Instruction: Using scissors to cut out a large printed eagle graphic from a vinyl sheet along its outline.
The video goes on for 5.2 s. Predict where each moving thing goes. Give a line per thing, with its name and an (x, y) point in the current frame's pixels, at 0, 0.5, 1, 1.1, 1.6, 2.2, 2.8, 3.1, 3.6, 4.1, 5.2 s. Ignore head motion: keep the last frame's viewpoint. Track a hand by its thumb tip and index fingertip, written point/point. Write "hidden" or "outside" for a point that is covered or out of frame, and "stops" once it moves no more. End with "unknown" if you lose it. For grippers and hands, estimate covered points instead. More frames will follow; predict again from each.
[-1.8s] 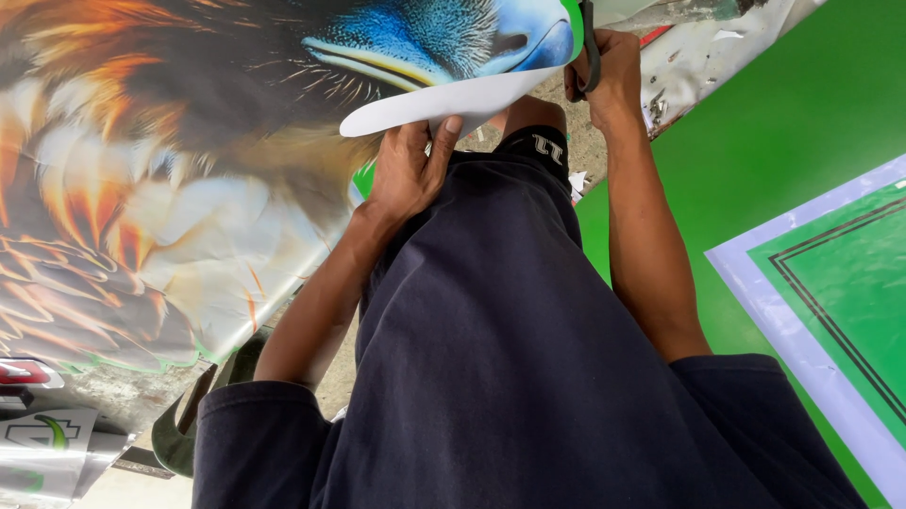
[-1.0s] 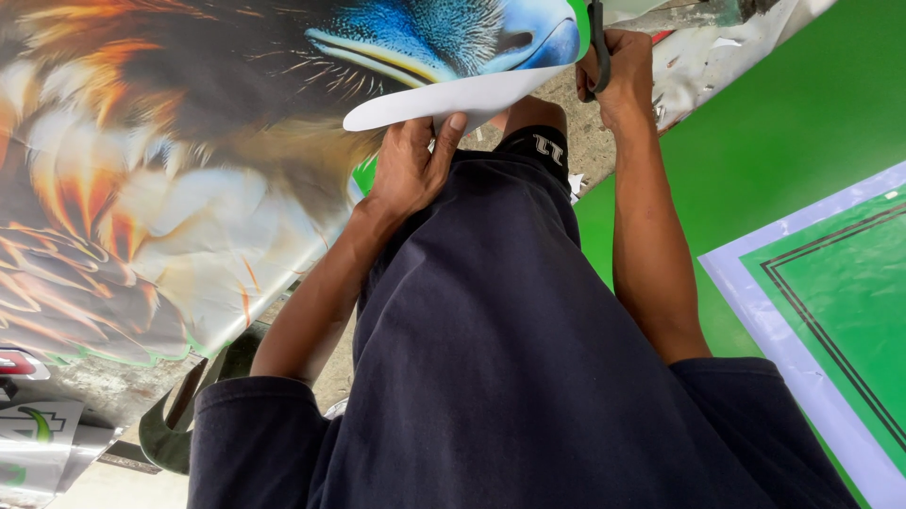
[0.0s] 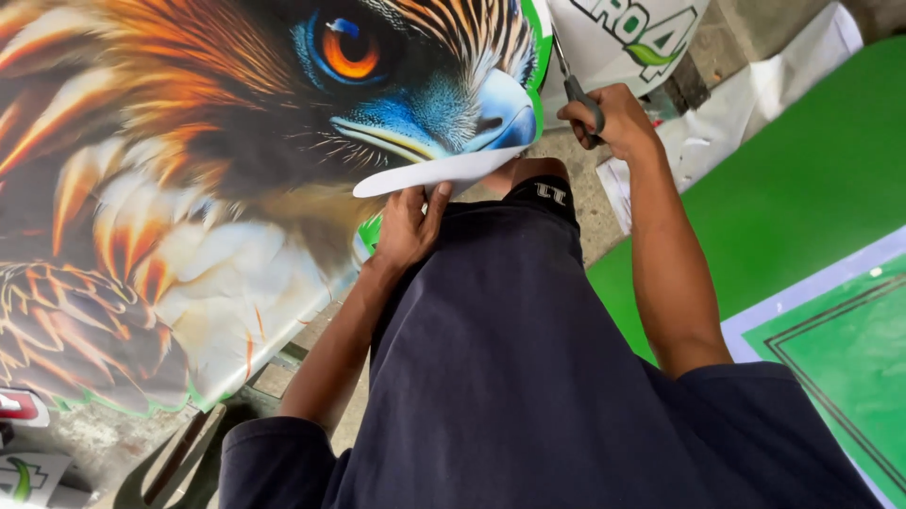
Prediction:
large eagle-print vinyl sheet: (212, 141) (219, 154) (249, 160) (247, 152) (224, 116) (226, 101) (233, 125) (217, 118) (226, 142) (221, 133) (205, 94)
scissors with gray and red handles: (569, 82) (567, 70) (573, 68) (578, 67) outside outside outside outside outside outside outside
white vinyl piece with Euro 4 logo: (623, 35) outside outside outside outside outside outside outside outside outside outside
left hand: (444, 189)/(429, 194) (468, 213)/(465, 203) (521, 67)/(461, 42) (535, 66)/(449, 29) (536, 76)/(443, 37) (537, 77)/(442, 37) (538, 73)/(445, 34) (461, 64)/(438, 36) (472, 46)/(456, 35) (470, 50)/(449, 27) outside
right hand: (560, 110)/(576, 133) (554, 92)/(576, 108) (551, 88)/(583, 118) (554, 82)/(584, 117) outside/(540, 10) outside outside outside outside outside outside

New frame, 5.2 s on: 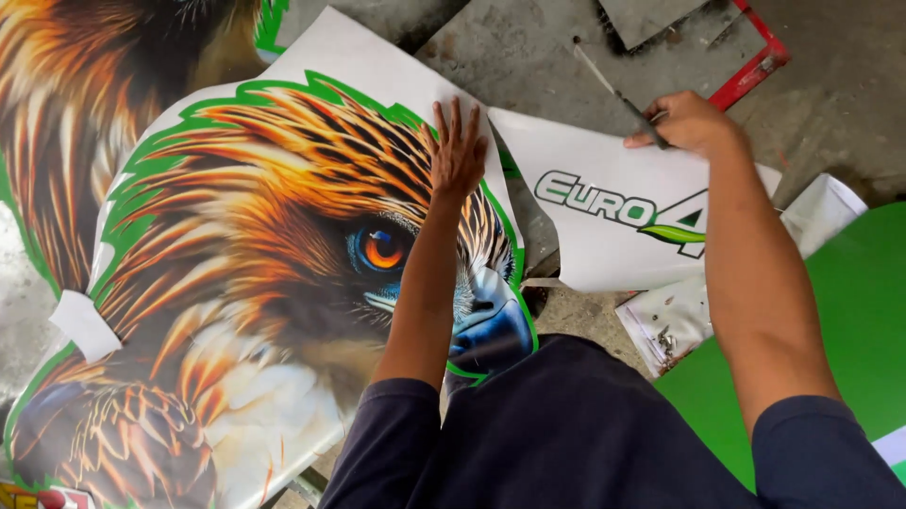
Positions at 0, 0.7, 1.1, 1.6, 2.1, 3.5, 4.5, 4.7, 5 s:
scissors with gray and red handles: (627, 105) (504, 179) (516, 185) (503, 165) (522, 182) (499, 160) (658, 190) (650, 188) (708, 225)
white vinyl piece with Euro 4 logo: (616, 205) (581, 200) (581, 200) (581, 200) (581, 200) (581, 200) (580, 217) (577, 220) (622, 221)
left hand: (484, 135)/(476, 101) (479, 147)/(471, 115) (484, 148)/(469, 115) (488, 157)/(463, 116) (505, 165)/(464, 118) (509, 181)/(468, 119) (497, 166)/(478, 125) (496, 165)/(479, 124) (481, 173)/(444, 151)
right hand: (628, 142)/(642, 123) (494, 190)/(503, 218) (505, 196)/(521, 223) (492, 178)/(511, 205) (513, 197)/(535, 225) (483, 169)/(506, 195) (623, 205)/(664, 198) (619, 213)/(648, 206) (672, 225)/(705, 224)

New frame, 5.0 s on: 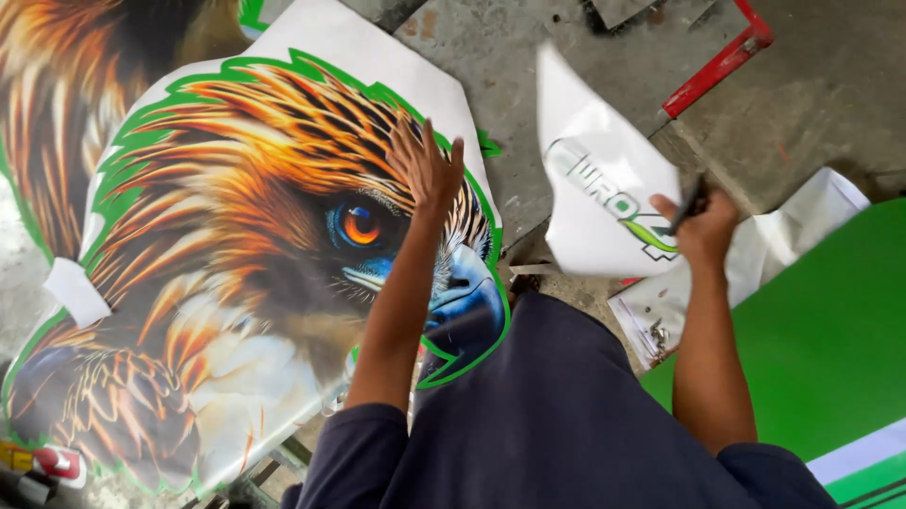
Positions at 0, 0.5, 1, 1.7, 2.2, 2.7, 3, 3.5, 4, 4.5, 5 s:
large eagle-print vinyl sheet: (248, 269) (248, 269) (248, 269) (248, 269) (248, 269) (248, 269) (248, 269) (248, 269) (262, 281) (264, 273) (266, 274)
scissors with gray and red handles: (691, 198) (779, 168) (748, 41) (574, 80) (598, 116) (594, 130) stops
white vinyl piece with Euro 4 logo: (602, 191) (646, 174) (605, 137) (402, 143) (445, 134) (443, 139) (430, 148) stops
left hand: (463, 142)/(427, 120) (485, 179)/(437, 152) (504, 205)/(462, 172) (448, 204)/(441, 212) (485, 212)/(451, 201) (509, 225)/(452, 193) (497, 228)/(448, 195) (489, 234)/(444, 201) (300, 378)/(281, 407) (287, 415)/(321, 419) (300, 418)/(342, 401)
right hand: (653, 196)/(686, 196) (695, 184)/(731, 188) (660, 87)/(696, 86) (572, 125)/(599, 103) (606, 144)/(618, 127) (503, 157)/(528, 119) (497, 152)/(515, 124) (485, 155)/(509, 136) (483, 151)/(497, 143) (483, 151)/(502, 140) (480, 157)/(508, 138)

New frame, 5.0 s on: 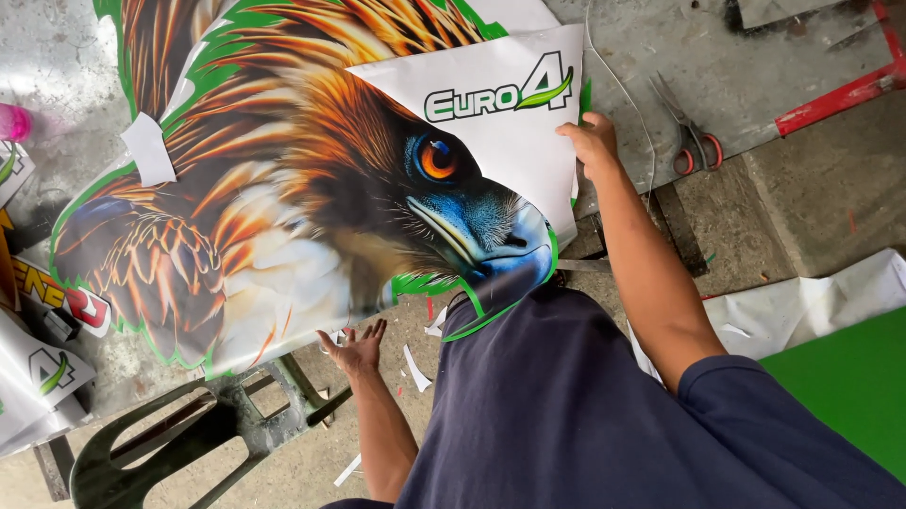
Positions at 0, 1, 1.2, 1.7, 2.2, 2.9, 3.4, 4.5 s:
white vinyl piece with Euro 4 logo: (503, 109) (477, 109) (488, 108) (494, 112) stops
left hand: (312, 328)/(349, 329) (334, 301)/(350, 298) (334, 299)/(347, 294) (338, 304)/(350, 292) (337, 305)/(351, 293) (336, 308)/(353, 299) (337, 307)/(354, 299) (341, 298)/(356, 321)
right hand: (556, 126)/(587, 116) (510, 148)/(537, 113) (524, 139)/(557, 117) (542, 132)/(571, 111) (564, 118)/(578, 101) (584, 99)/(577, 82) (582, 103)/(577, 85) (537, 148)/(572, 134)

